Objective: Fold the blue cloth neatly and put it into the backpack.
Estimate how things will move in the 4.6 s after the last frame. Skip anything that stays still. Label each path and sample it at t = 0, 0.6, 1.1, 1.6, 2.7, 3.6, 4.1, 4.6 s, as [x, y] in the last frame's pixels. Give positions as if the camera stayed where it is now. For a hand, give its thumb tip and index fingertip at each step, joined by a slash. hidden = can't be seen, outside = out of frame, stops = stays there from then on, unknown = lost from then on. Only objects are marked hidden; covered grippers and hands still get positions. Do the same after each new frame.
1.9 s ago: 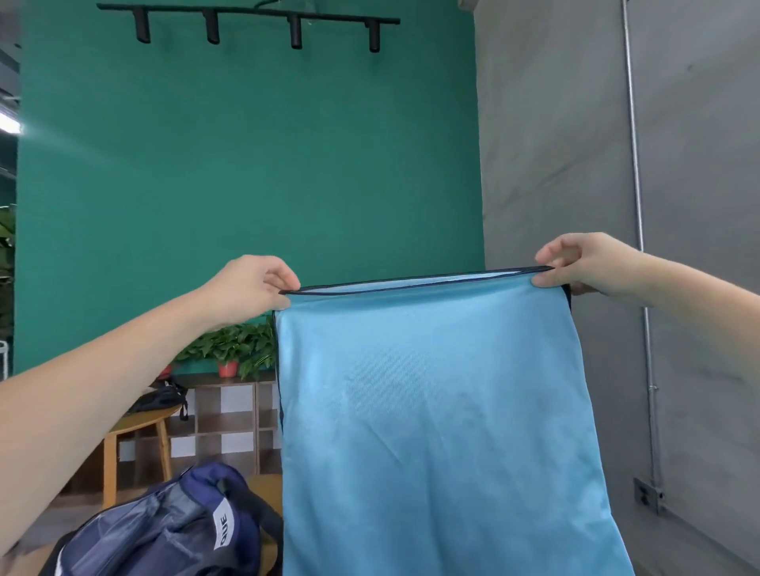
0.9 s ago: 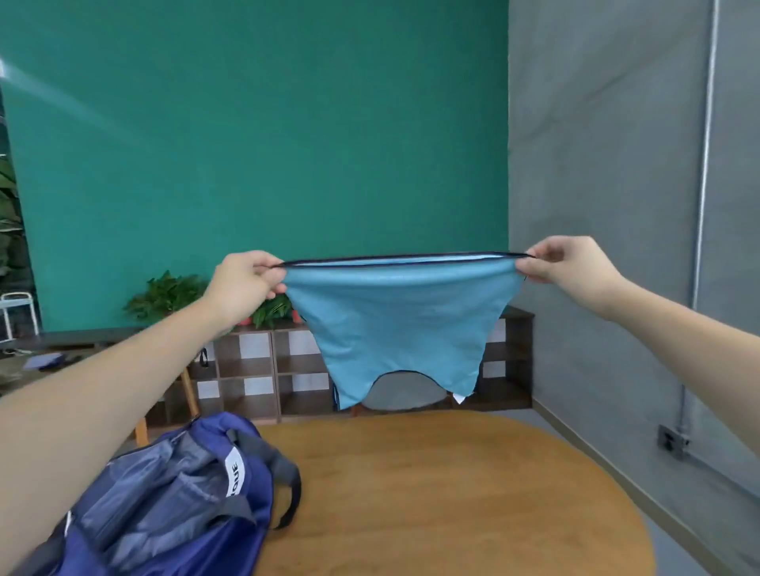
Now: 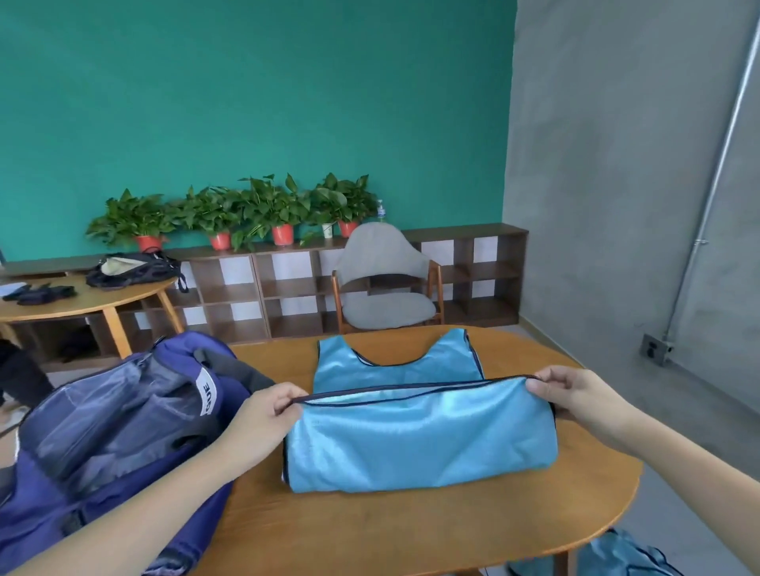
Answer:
light blue vest with black trim: [418, 430] [430, 462] [437, 458] [447, 452] [451, 438] stops
left hand: [299, 411]/[312, 410] [311, 400]/[329, 389] [383, 382]/[390, 364] [486, 371]/[470, 352] [482, 346]/[476, 333] [480, 338]/[475, 331] [481, 340]/[478, 341] [481, 335]/[478, 339]
right hand: [525, 387]/[533, 396] [513, 386]/[515, 389] [503, 369]/[509, 370] [494, 351]/[495, 347] [502, 348]/[509, 343] [503, 343]/[503, 337] stops

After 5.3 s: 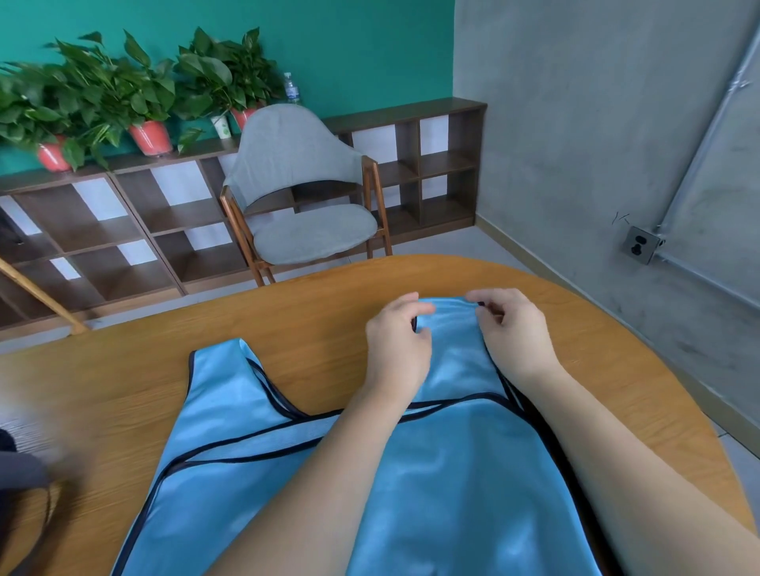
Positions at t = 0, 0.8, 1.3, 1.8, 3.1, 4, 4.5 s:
light blue vest with black trim: [404, 481] [373, 542] [362, 542] [354, 555] [345, 426] [312, 467] [306, 566]
left hand: [418, 322]/[433, 306] [304, 440]/[298, 365] [205, 495]/[209, 433] [194, 492]/[171, 487] [182, 326]/[181, 328] [262, 393]/[250, 347] outside
right hand: [483, 307]/[467, 295] [455, 386]/[454, 371] [441, 428]/[444, 387] [456, 406]/[465, 395] [455, 281]/[459, 282] [434, 523]/[426, 454] outside

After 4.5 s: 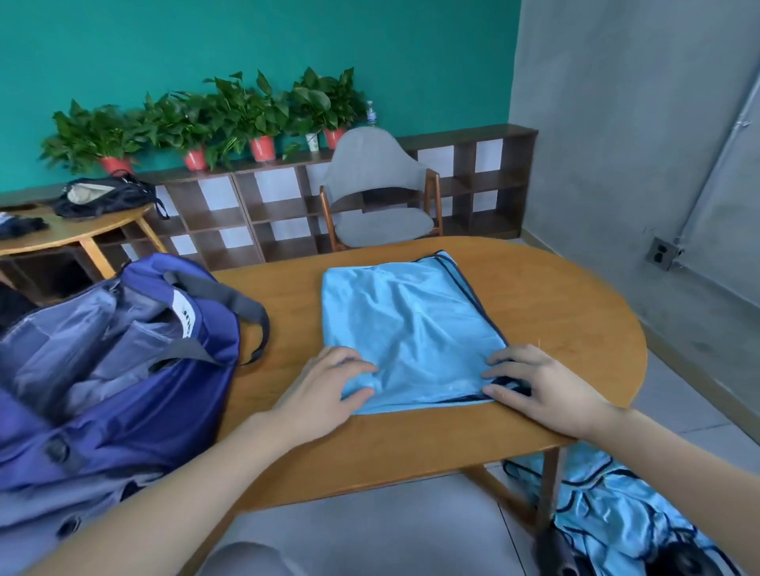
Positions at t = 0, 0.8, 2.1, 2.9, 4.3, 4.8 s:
light blue vest with black trim: [410, 336] [421, 403] [408, 370] [426, 350] [440, 396] [443, 394]
left hand: [373, 388]/[374, 369] [362, 487]/[354, 472] [316, 327]/[311, 317] [366, 316]/[356, 294] [422, 501]/[420, 450] [416, 493]/[418, 449]
right hand: [489, 387]/[481, 375] [542, 467]/[540, 455] [453, 316]/[462, 296] [459, 356]/[467, 363] [513, 437]/[538, 455] [508, 492]/[501, 442]

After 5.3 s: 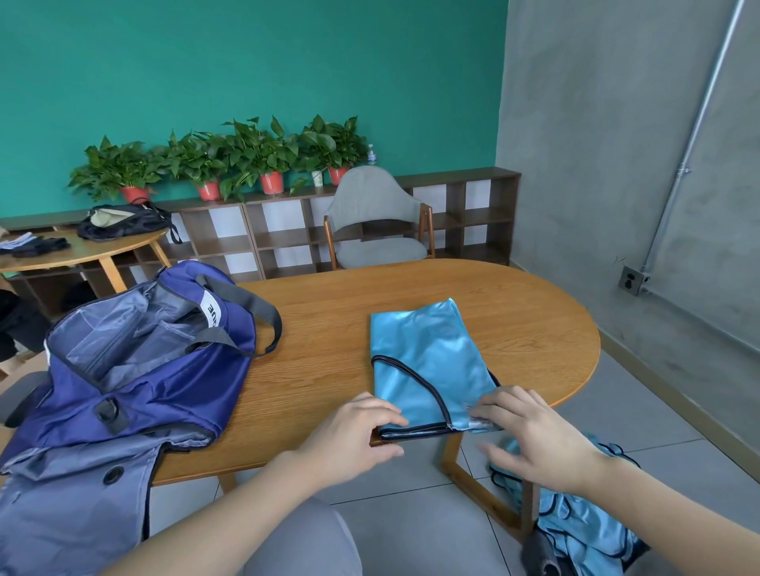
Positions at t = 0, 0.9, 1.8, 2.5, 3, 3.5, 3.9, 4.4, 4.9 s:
light blue vest with black trim: [430, 371] [423, 366] [410, 368] [404, 358] [401, 353] [399, 348] [399, 349] [394, 360] [395, 364]
left hand: [404, 448]/[407, 417] [378, 328]/[379, 331] [360, 340]/[367, 340] [369, 339]/[370, 339] [370, 371]/[375, 363] [394, 386]/[388, 373] [376, 365]/[374, 358] [368, 353]/[371, 350] [369, 355]/[356, 330]
right hand: [481, 439]/[470, 414] [453, 314]/[450, 325] [425, 326]/[426, 330] [421, 323]/[429, 324] [423, 358]/[424, 344] [419, 383]/[416, 381] [408, 399]/[415, 364] [425, 353]/[434, 366] [425, 348]/[439, 342]

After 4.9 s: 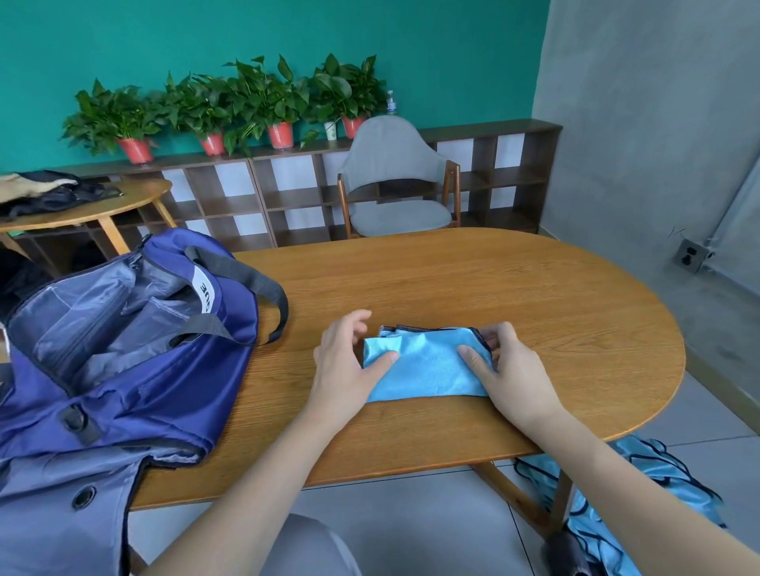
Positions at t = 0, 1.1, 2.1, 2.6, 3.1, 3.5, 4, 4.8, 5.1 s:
light blue vest with black trim: [425, 365] [418, 365] [223, 332] [70, 281] [129, 291] [135, 293] [147, 282] [117, 266] [96, 248]
purple and grey backpack: [119, 368] [119, 368] [119, 368] [119, 368] [119, 368] [119, 368] [119, 368] [140, 329] [133, 318]
left hand: [393, 353]/[377, 321] [409, 380]/[418, 339] [222, 313]/[249, 304] [77, 289]/[111, 279] [135, 323]/[164, 301] [129, 318]/[169, 304] [172, 302]/[189, 284] [102, 307]/[121, 256] [79, 290]/[102, 242]
right hand: [464, 347]/[481, 340] [429, 363]/[437, 327] [296, 338]/[309, 303] [174, 274]/[154, 275] [180, 316]/[182, 288] [175, 332]/[192, 277] [170, 304]/[197, 264] [164, 274]/[200, 241] [159, 259]/[191, 217]

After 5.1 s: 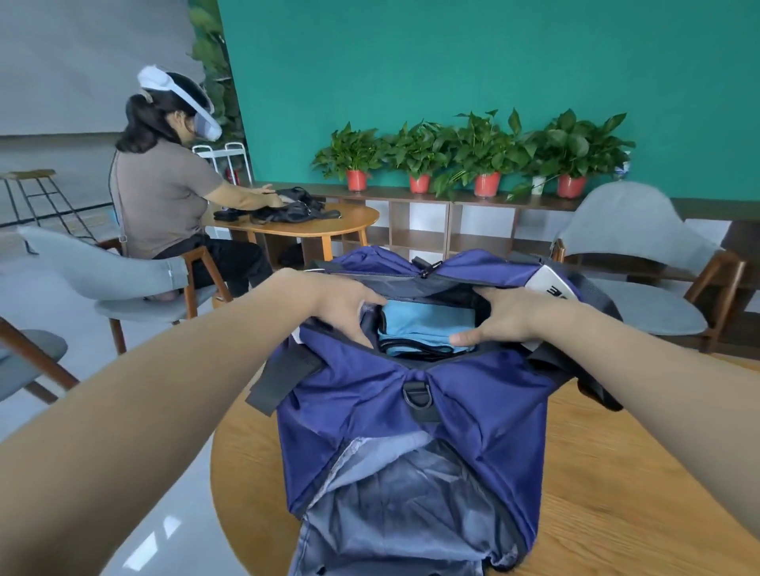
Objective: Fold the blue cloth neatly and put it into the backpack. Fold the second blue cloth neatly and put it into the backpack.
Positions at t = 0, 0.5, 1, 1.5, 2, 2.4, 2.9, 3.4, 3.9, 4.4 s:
light blue vest with black trim: [425, 328] [430, 360] [511, 404] [683, 498] hidden hidden hidden hidden hidden hidden
purple and grey backpack: [416, 398] [425, 450] [439, 426] [439, 426] hidden hidden hidden hidden hidden hidden
left hand: [371, 348]/[387, 296] [411, 384]/[406, 348] [605, 404]/[594, 369] unknown
right hand: [451, 339]/[472, 290] [437, 380]/[450, 350] [734, 442]/[720, 383] unknown

